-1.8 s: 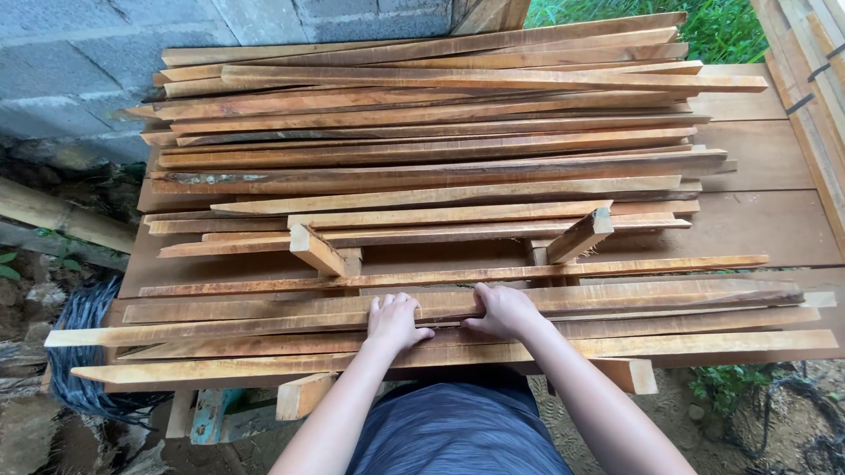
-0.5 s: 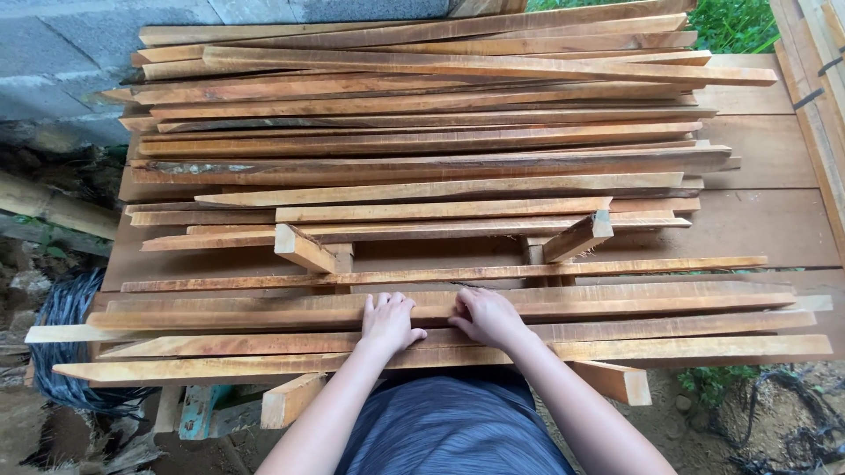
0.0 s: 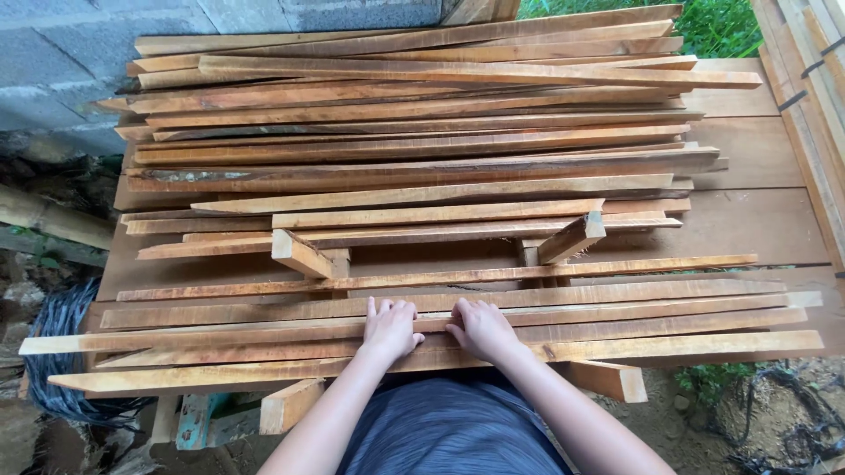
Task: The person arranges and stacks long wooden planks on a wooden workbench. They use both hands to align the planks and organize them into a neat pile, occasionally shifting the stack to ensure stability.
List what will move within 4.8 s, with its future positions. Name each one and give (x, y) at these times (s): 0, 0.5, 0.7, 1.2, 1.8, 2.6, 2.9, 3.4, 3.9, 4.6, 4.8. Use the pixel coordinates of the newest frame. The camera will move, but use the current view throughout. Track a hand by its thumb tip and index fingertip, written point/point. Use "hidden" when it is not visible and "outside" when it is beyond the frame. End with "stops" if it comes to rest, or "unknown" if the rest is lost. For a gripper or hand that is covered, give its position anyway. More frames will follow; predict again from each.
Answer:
golden orange wooden plank: (440, 277) (440, 277) (440, 277) (440, 277) (440, 277) (440, 277) (440, 277) (440, 277) (447, 276) (455, 292) (458, 296)
left hand: (422, 340)/(412, 315) (425, 340)/(416, 307) (432, 353)/(413, 306) (430, 372)/(413, 305) (427, 370)/(411, 304) (434, 372)/(415, 306) (429, 374)/(414, 307) (437, 376)/(416, 307) (423, 275)/(403, 275) (424, 305)/(405, 292) (431, 311)/(408, 292)
right hand: (448, 328)/(458, 317) (451, 325)/(453, 307) (446, 320)/(450, 307) (430, 306)/(455, 289) (421, 304)/(457, 303) (420, 299)/(460, 302) (419, 299)/(460, 303) (428, 296)/(446, 303) (451, 275)/(471, 269) (457, 303)/(474, 286) (459, 305)/(473, 289)

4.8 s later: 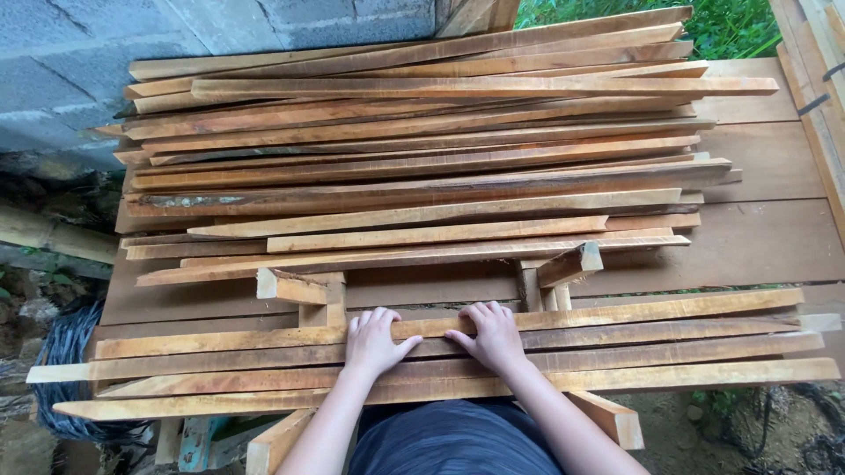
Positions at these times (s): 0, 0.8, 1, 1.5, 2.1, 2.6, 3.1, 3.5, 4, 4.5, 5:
left hand: (420, 339)/(397, 319) (434, 352)/(412, 319) (436, 353)/(412, 319) (435, 351)/(411, 313) (435, 351)/(412, 319) (433, 347)/(411, 316) (446, 389)/(412, 317) (442, 398)/(418, 322) (441, 401)/(418, 325) (400, 394)/(397, 390) (382, 410)/(368, 422)
right hand: (448, 334)/(463, 315) (446, 337)/(466, 316) (451, 334)/(465, 317) (440, 332)/(449, 313) (439, 335)/(451, 316) (432, 335)/(443, 318) (425, 322)/(440, 321) (410, 317)/(446, 321) (415, 315)/(440, 313) (497, 349)/(494, 352) (521, 379)/(518, 409)

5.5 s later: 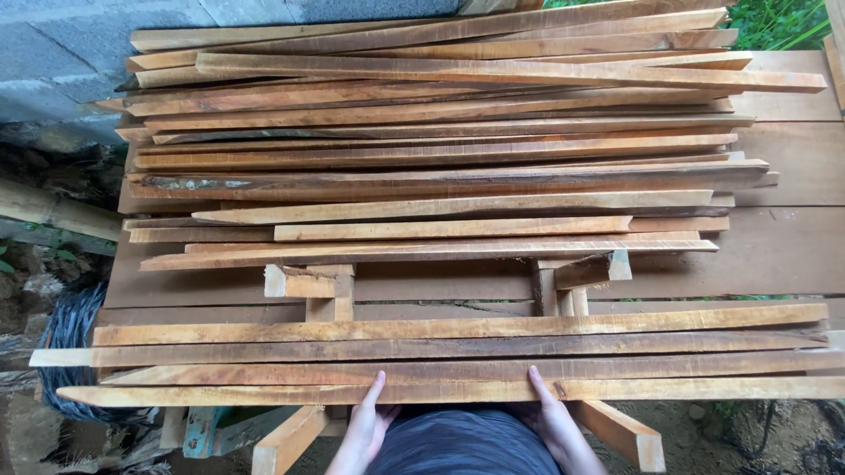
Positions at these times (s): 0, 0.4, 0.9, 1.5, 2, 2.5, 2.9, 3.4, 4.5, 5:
golden orange wooden plank: (456, 327) (453, 308) (454, 299) (446, 287) stops
dark brown wooden plank: (456, 347) (452, 327) (453, 317) (445, 307) stops
long cream-ended wooden plank: (448, 351) (444, 331) (444, 317) (434, 300) stops
reddish tapered wooden plank: (465, 369) (462, 348) (463, 340) (457, 329) stops
pale yellow pointed wooden plank: (457, 391) (452, 367) (452, 358) (446, 347) stops
left hand: (379, 376)/(385, 375) (376, 355)/(380, 351) (377, 348)/(377, 352) (422, 385)/(411, 322) (419, 379)/(410, 317) (416, 374)/(409, 314) (422, 376)/(414, 315) (483, 373)/(443, 316) (551, 380)/(544, 311) (584, 348)/(541, 292)
right hand: (535, 372)/(517, 382) (536, 345)/(529, 352) (537, 339)/(520, 346) (512, 350)/(498, 369) (510, 343)/(500, 368) (463, 371)/(498, 334) (475, 377)/(500, 331) (611, 357)/(627, 313) (636, 379)/(653, 305) (670, 373)/(684, 320)

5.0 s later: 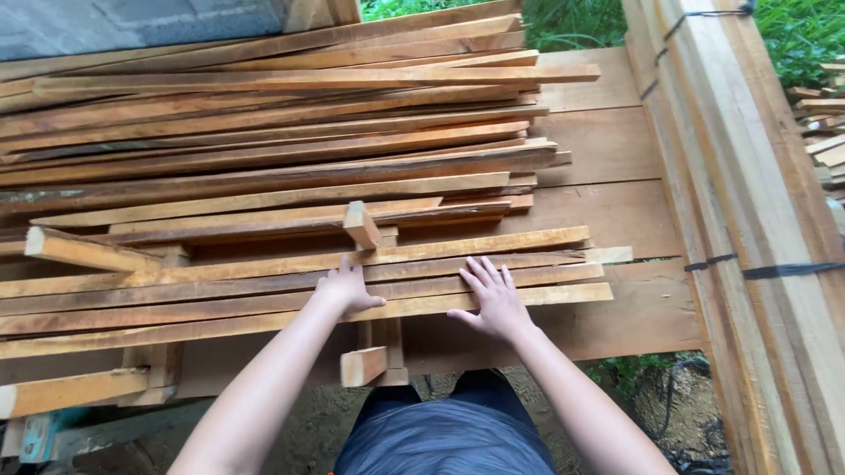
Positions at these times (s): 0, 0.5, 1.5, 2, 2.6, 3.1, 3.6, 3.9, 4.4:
reddish tapered wooden plank: (280, 302) (280, 302) (280, 302) (280, 302) (280, 302) (280, 302) (296, 299) (310, 297) (310, 290)
pale yellow pointed wooden plank: (283, 319) (283, 319) (283, 319) (322, 312) (325, 314) (327, 315) (309, 317) (313, 314) (298, 333)
left hand: (384, 303)/(354, 258) (436, 323)/(433, 255) (465, 320)/(440, 252) (472, 310)/(439, 251) (470, 291)/(439, 252) stops
right hand: (449, 315)/(463, 267) (580, 270)/(594, 260) (614, 268)/(584, 266) (608, 279)/(588, 274) (611, 266)/(588, 265) (599, 267)/(588, 273) (546, 273)/(560, 272) (527, 278)/(547, 268) (534, 283)/(529, 285)

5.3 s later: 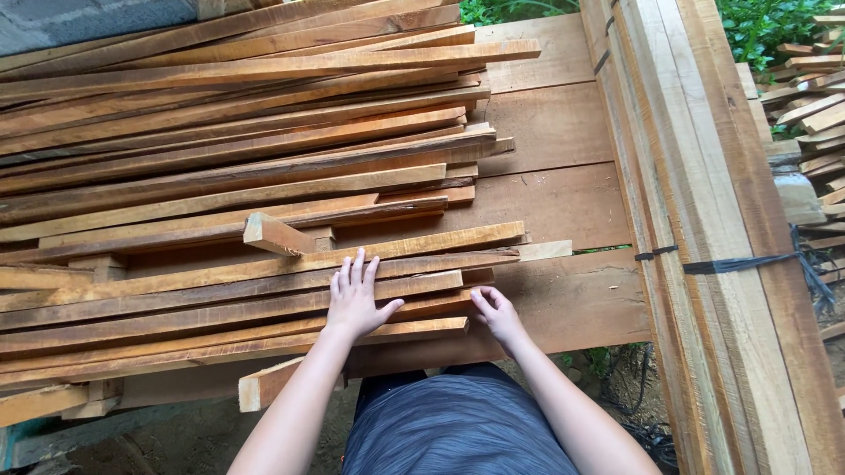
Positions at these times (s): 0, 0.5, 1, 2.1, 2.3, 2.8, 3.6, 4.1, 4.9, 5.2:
golden orange wooden plank: (238, 273) (238, 273) (238, 273) (238, 273) (238, 273) (238, 273) (238, 273) (238, 273) (238, 273) (228, 254)
long cream-ended wooden plank: (261, 293) (261, 293) (261, 293) (261, 293) (261, 293) (261, 293) (254, 298) (250, 292) (236, 300) (236, 300)
amber square-ended wooden plank: (235, 335) (234, 333) (231, 329) (265, 331) stops
left hand: (401, 302)/(373, 256) (404, 310)/(374, 257) (404, 322)/(374, 256) (399, 321)/(372, 256) (397, 319)/(373, 256) (399, 323)/(375, 258) (416, 303)/(388, 235) (399, 304)/(373, 239) (403, 294)/(376, 232) (411, 289)/(376, 229)
right hand: (471, 296)/(470, 289) (466, 297)/(474, 288) (465, 288)/(463, 294) (492, 289)/(497, 285) (491, 269)/(499, 275) (517, 275)/(514, 278) (515, 264)/(518, 249) (494, 258)/(509, 235) (443, 237)/(437, 245) (437, 240)/(437, 248)

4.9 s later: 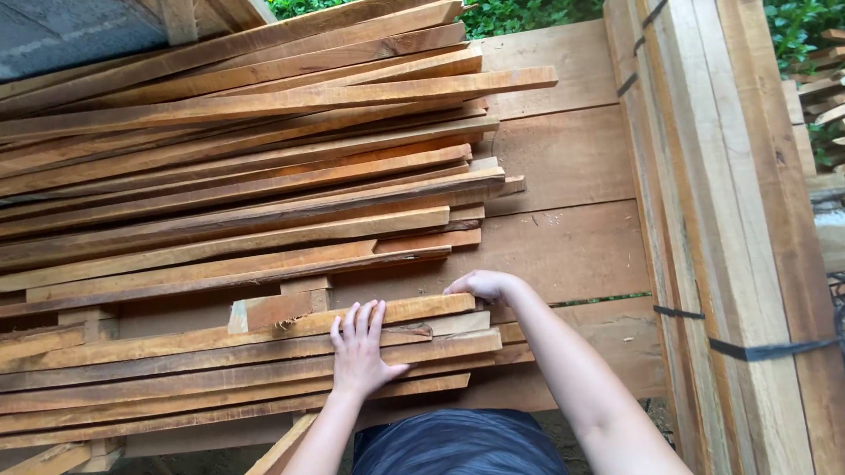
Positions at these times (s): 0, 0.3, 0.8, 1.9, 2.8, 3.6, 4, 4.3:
golden orange wooden plank: (214, 338) (219, 329) (215, 356) stops
amber square-ended wooden plank: (261, 391) (261, 391) (261, 391) (261, 391) (261, 391) (261, 391) (275, 399) (282, 407)
left hand: (408, 368)/(378, 302) (416, 368)/(377, 298) (439, 370)/(414, 299) (437, 376)/(398, 306) (438, 374)/(411, 305) (438, 376)/(411, 305) (434, 374)/(413, 305) (431, 379)/(411, 308)
right hand: (451, 291)/(445, 295) (444, 296)/(444, 300) (540, 269)/(537, 274) (536, 280)/(547, 284) (537, 250)/(513, 277) (571, 255)/(532, 278) (557, 264)/(514, 288) (573, 274)/(531, 290)

